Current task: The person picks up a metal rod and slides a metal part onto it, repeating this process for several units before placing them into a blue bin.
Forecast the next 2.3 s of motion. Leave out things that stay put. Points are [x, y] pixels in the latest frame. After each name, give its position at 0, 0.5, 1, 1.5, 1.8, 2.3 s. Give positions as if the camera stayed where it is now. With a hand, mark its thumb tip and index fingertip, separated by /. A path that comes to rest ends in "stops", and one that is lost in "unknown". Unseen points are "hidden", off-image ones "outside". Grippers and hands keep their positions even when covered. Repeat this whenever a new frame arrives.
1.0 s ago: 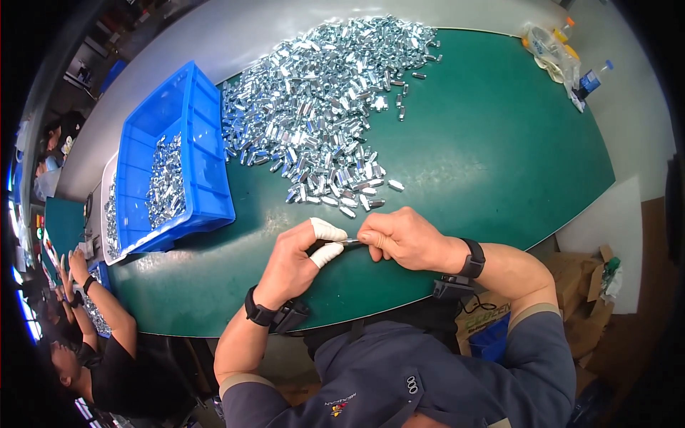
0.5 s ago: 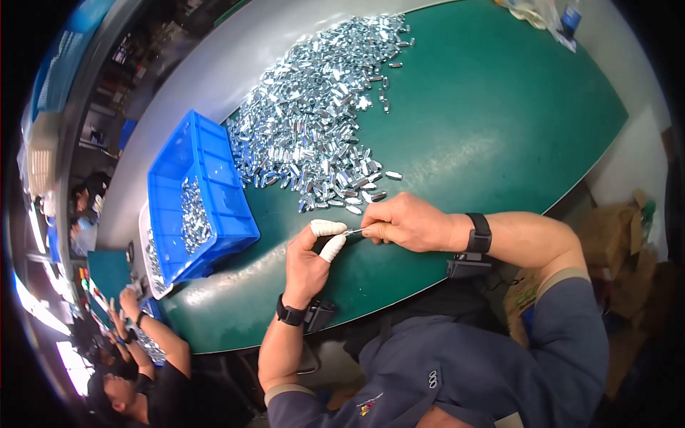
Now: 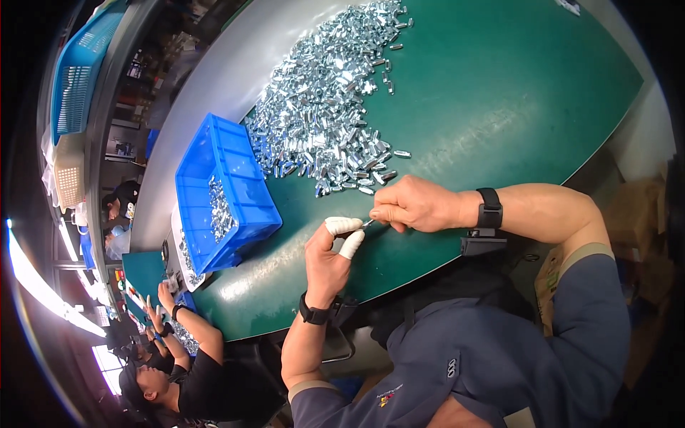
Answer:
thin metal rod: [368, 223] [361, 218] [357, 216] [358, 204] [361, 206] hidden
small shiny metal part: hidden hidden [323, 202] [335, 210] [345, 210] hidden
left hand: [357, 237]/[354, 229] [228, 214]/[218, 199] [323, 207]/[316, 196] [335, 215]/[327, 202] [345, 214]/[335, 200] [264, 212]/[244, 200]
right hand: [373, 214]/[390, 222] [374, 206]/[390, 216] [375, 208]/[388, 214] [374, 198]/[387, 205] [374, 204]/[390, 213] unknown

